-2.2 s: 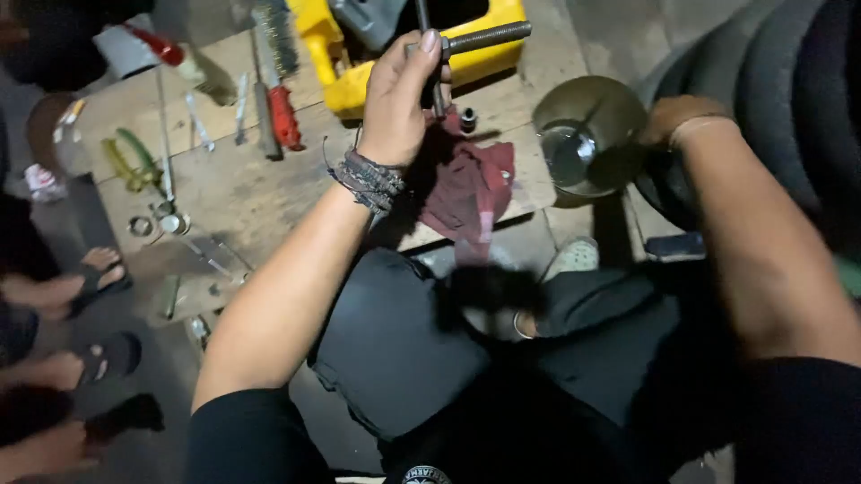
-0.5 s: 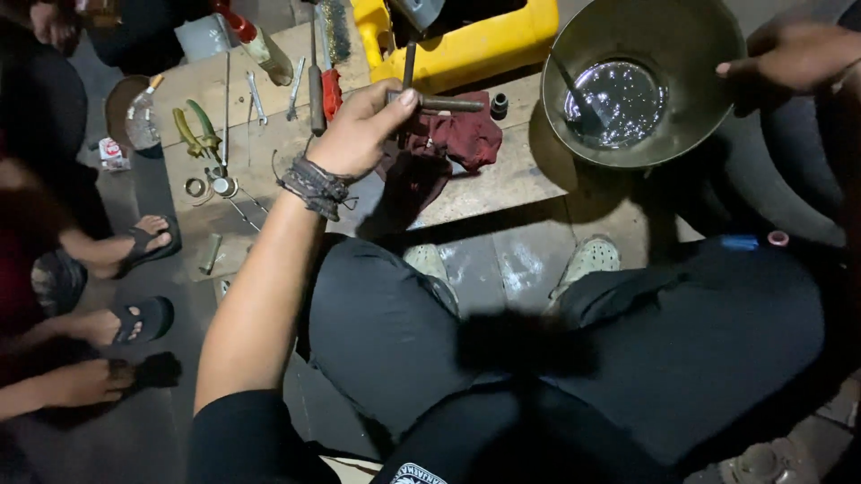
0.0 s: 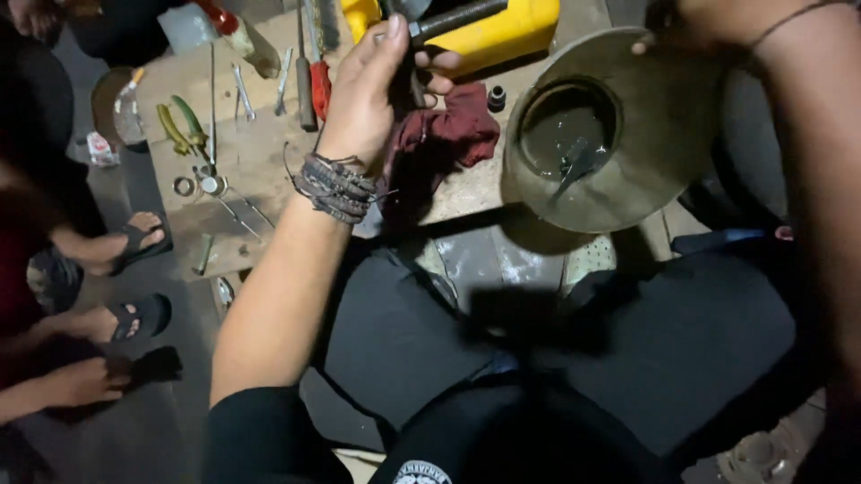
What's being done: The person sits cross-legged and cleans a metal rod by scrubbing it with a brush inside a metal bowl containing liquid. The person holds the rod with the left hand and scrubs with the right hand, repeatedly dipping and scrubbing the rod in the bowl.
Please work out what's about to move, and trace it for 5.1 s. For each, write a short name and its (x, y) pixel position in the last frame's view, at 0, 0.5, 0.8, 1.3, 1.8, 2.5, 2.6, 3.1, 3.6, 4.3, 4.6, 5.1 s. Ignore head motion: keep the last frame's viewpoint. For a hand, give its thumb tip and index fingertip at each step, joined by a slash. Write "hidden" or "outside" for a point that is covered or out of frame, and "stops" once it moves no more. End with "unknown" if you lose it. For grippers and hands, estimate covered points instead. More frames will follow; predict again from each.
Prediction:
T-shaped threaded metal rod: (437, 24) (447, 35) (468, 20) (477, 12) (478, 13) (498, 62) (500, 59) (499, 65) (502, 72) (499, 69) stops
deep metal bowl: (620, 83) (580, 103) stops
thin black scrubbing brush: (565, 181) (565, 181) (565, 181) (549, 158) (584, 114) (611, 48) (607, 39) (590, 61) (581, 70) (574, 86) (556, 79) (561, 87)
left hand: (399, 25)/(428, 39) (414, 32)/(435, 45) (441, 17)/(455, 33) (457, 5)/(464, 31) (455, 9)/(468, 27) (478, 25)/(482, 74) (480, 22)/(482, 71) (479, 22)/(473, 82) (485, 28)/(479, 88) (483, 26)/(478, 83) (490, 28)/(481, 85) (481, 28)/(469, 82)

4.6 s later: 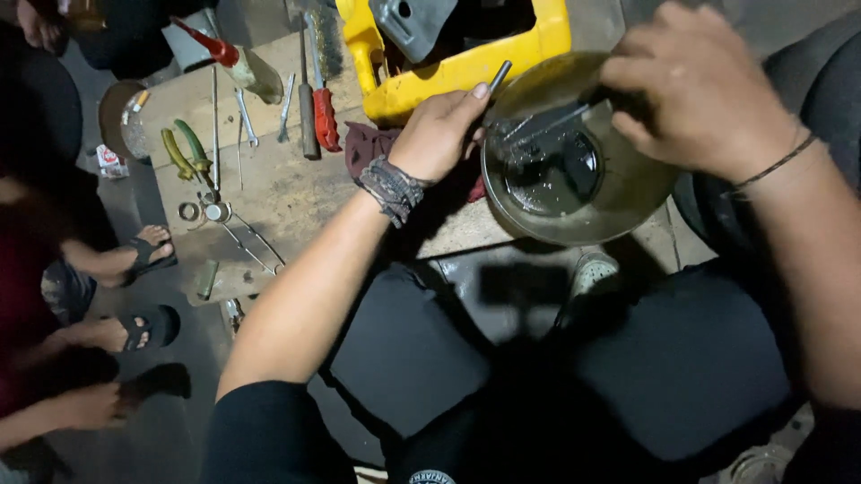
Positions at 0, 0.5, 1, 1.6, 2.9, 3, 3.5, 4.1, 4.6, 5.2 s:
T-shaped threaded metal rod: (492, 126) (492, 122) (487, 122) (489, 115) (497, 137) (498, 132) (501, 137) (511, 138) (510, 136) (503, 132)
thin black scrubbing brush: (558, 121) (565, 129) (580, 130) (585, 168) (559, 120) (569, 129) (580, 130) (595, 108) (590, 108) (580, 122)
left hand: (485, 84)/(476, 137) (476, 83)/(464, 134) (465, 84)/(447, 124) (469, 92)/(459, 127) (487, 110)/(476, 138) (484, 107)/(470, 136) (485, 108)/(478, 143) (491, 115)/(475, 139) (485, 116)/(478, 138) (495, 132)/(497, 131)
right hand: (612, 121)/(608, 83) (621, 125)/(612, 87) (635, 113)/(625, 83) (587, 139)/(602, 148) (630, 99)/(618, 74) (629, 98)/(625, 80) (644, 100)/(642, 79) (668, 76)/(681, 61) (659, 76)/(658, 62) (646, 87)/(652, 77)

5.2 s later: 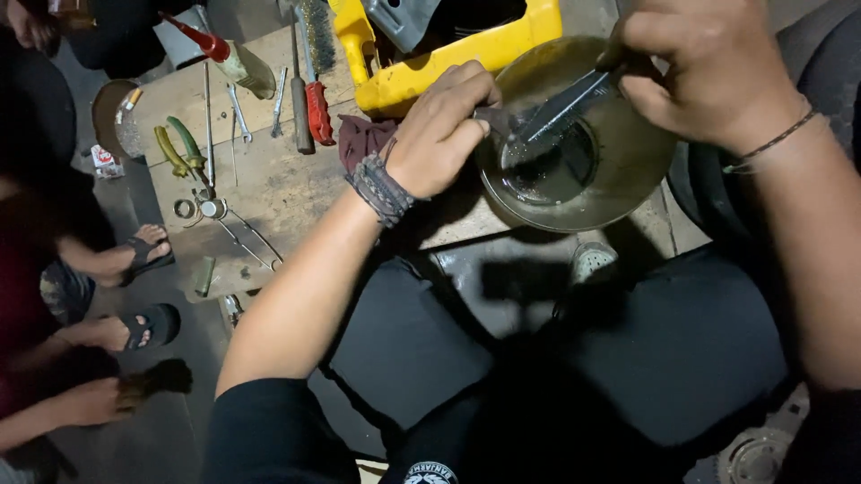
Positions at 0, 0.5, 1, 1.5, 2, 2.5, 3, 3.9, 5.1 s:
thin black scrubbing brush: (568, 106) (587, 103) (602, 99) (597, 109) (581, 154) (591, 132) (600, 88) (574, 98) (581, 108)
left hand: (485, 118)/(486, 118) (479, 128)/(487, 121) (466, 120)/(473, 118) (461, 115)/(467, 118) (456, 116)/(466, 115) (449, 109)/(462, 108) (484, 129)/(491, 117) (474, 125)/(483, 117) (489, 131)/(491, 128)
right hand: (636, 71)/(641, 61) (651, 67)/(665, 60) (662, 63)/(675, 51) (652, 83)/(659, 69) (588, 127)/(599, 135) (624, 116)/(629, 118) (679, 57)/(660, 39) (653, 73)/(629, 51) (637, 64)/(619, 55)

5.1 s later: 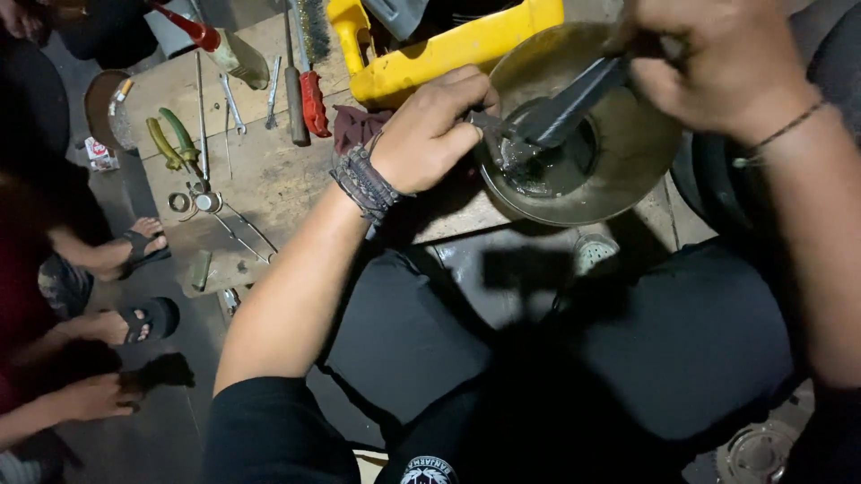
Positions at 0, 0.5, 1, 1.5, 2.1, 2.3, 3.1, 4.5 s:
T-shaped threaded metal rod: (494, 126) (502, 124) (506, 131) (498, 129) (501, 124) (498, 122) (485, 123) (536, 114)
thin black scrubbing brush: (581, 98) (573, 97) (585, 75) (591, 92) (596, 93) (601, 90) (577, 149) (655, 128)
left hand: (485, 123)/(488, 120) (477, 123)/(486, 120) (477, 120)/(485, 125) (470, 122)/(480, 124) (464, 120)/(475, 118) (461, 116)/(474, 115) (460, 111)/(464, 112) (502, 85)/(508, 96)
right hand: (640, 52)/(621, 42) (629, 53)/(605, 51) (652, 40)/(638, 25) (643, 52)/(619, 52) (655, 49)/(634, 46) (660, 43)/(634, 47) (577, 117)/(594, 126) (728, 97)/(742, 93)

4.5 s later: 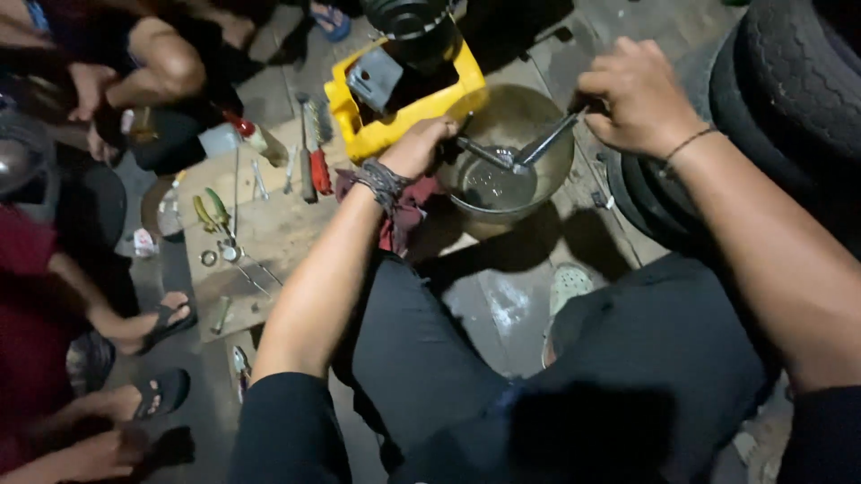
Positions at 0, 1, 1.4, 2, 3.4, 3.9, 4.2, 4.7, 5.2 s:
T-shaped threaded metal rod: (475, 149) (467, 148) (464, 148) (504, 137) (473, 141) (454, 132) (460, 136) (464, 147) (459, 147)
thin black scrubbing brush: (549, 138) (514, 159) (514, 113) (548, 120) (515, 133) (503, 124) (518, 114) (508, 134) (502, 134)
left hand: (447, 131)/(453, 140) (431, 149)/(443, 145) (444, 144)/(448, 129) (493, 112)/(492, 131) (459, 123)/(459, 145) (448, 109)/(443, 148) (446, 111)/(443, 147) (454, 121)/(452, 151) (450, 127)/(444, 149)
right hand: (587, 111)/(591, 105) (559, 127)/(552, 116) (549, 88)/(540, 80) (577, 102)/(580, 91) (564, 111)/(541, 102) (537, 87)/(529, 92) (559, 83)/(544, 85) (544, 107)/(527, 105) (543, 111)/(534, 105)

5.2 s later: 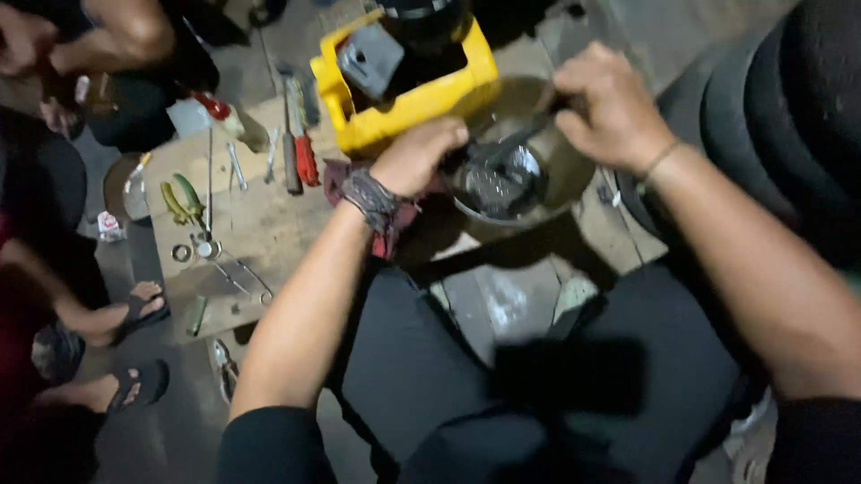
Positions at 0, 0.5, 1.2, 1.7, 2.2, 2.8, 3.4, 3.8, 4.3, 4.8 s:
T-shaped threaded metal rod: (471, 151) (483, 153) (485, 129) (490, 132) (479, 128) (478, 135) (472, 135) (455, 129) (442, 131) (427, 130)
thin black scrubbing brush: (519, 136) (531, 136) (555, 101) (543, 117) (534, 122) (535, 115) (558, 102) (556, 129) (532, 178) (546, 148)
left hand: (463, 128)/(453, 151) (457, 129)/(463, 140) (463, 112)/(467, 118) (469, 109)/(474, 123) (464, 114)/(471, 122) (453, 112)/(465, 123) (446, 110)/(458, 125) (424, 105)/(432, 116) (413, 110)/(419, 116) (392, 104)/(408, 116)
right hand: (568, 111)/(559, 105) (575, 103)/(554, 109) (608, 69)/(588, 76) (584, 78)/(568, 85) (575, 89)/(554, 94) (585, 87)/(569, 89) (613, 76)/(605, 82) (596, 107)/(588, 103) (544, 156)/(553, 160) (584, 130)/(561, 110)

